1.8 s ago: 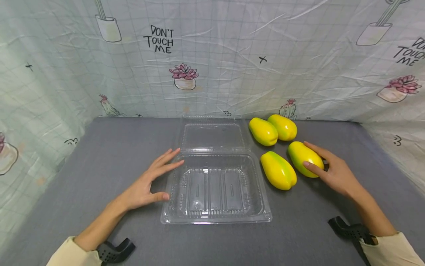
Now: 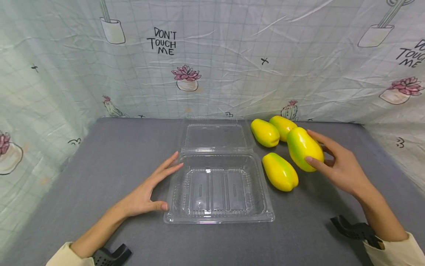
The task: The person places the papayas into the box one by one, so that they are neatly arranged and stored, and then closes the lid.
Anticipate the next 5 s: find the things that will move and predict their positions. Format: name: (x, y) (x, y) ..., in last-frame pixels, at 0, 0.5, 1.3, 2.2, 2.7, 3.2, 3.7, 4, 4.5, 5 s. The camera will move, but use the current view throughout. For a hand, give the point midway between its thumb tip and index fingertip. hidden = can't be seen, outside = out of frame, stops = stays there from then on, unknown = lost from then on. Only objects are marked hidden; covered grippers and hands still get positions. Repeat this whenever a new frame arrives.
yellow-green papaya: (305, 149) (292, 143) (260, 145) (224, 149) (211, 152) (200, 162) (198, 166) stops
left hand: (172, 185) (172, 185) (174, 191) (174, 195) stops
right hand: (306, 146) (294, 141) (263, 144) (228, 151) (213, 155) (203, 163) (200, 169) (199, 172) stops

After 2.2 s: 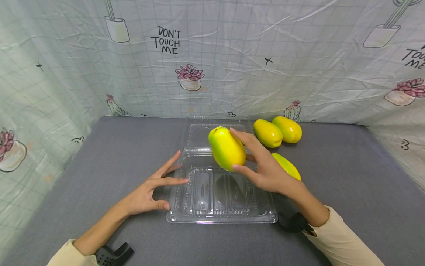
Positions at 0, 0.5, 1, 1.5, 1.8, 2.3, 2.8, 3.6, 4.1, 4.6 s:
yellow-green papaya: (227, 149) (214, 152) (203, 161) (201, 166) stops
right hand: (231, 151) (216, 154) (205, 163) (203, 168) (201, 171) (200, 172) (200, 171) (201, 171) (204, 169) (223, 162)

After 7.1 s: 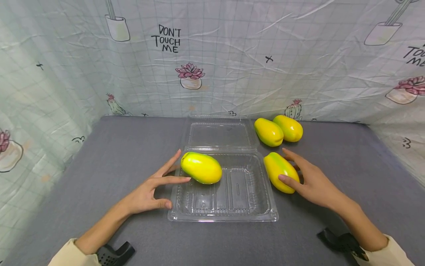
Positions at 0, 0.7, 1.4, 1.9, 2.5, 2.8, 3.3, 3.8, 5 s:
yellow-green papaya: (282, 173) (282, 174) (282, 172) (286, 162) (281, 149) (274, 146) (264, 142) (255, 142) (239, 160)
right hand: (281, 163) (279, 166) (279, 165) (286, 158) (283, 148) (276, 146) (267, 144) (258, 144) (241, 162)

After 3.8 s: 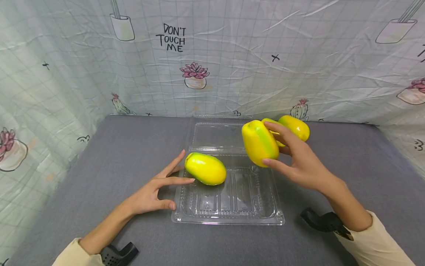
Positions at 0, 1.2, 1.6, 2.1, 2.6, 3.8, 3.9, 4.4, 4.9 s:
yellow-green papaya: (260, 143) (244, 161) (243, 165) (242, 168) stops
right hand: (264, 145) (246, 163) (242, 166) (240, 170) (240, 170) (242, 166) (245, 165) (266, 148) (283, 132)

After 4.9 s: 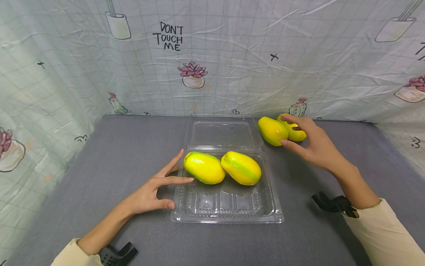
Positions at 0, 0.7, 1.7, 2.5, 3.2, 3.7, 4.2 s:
yellow-green papaya: (293, 129) (293, 129) (293, 129) (293, 128) (296, 127) (304, 119) (299, 119)
right hand: (281, 131) (293, 118) (293, 120) (292, 123) (297, 122) (307, 116) (302, 119)

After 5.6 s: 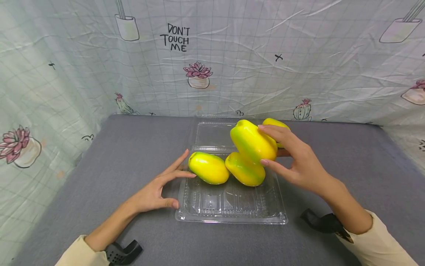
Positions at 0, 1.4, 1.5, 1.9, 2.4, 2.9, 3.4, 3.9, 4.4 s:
yellow-green papaya: (254, 142) (213, 189) (212, 191) (210, 194) stops
right hand: (260, 148) (217, 193) (215, 195) (212, 199) stops

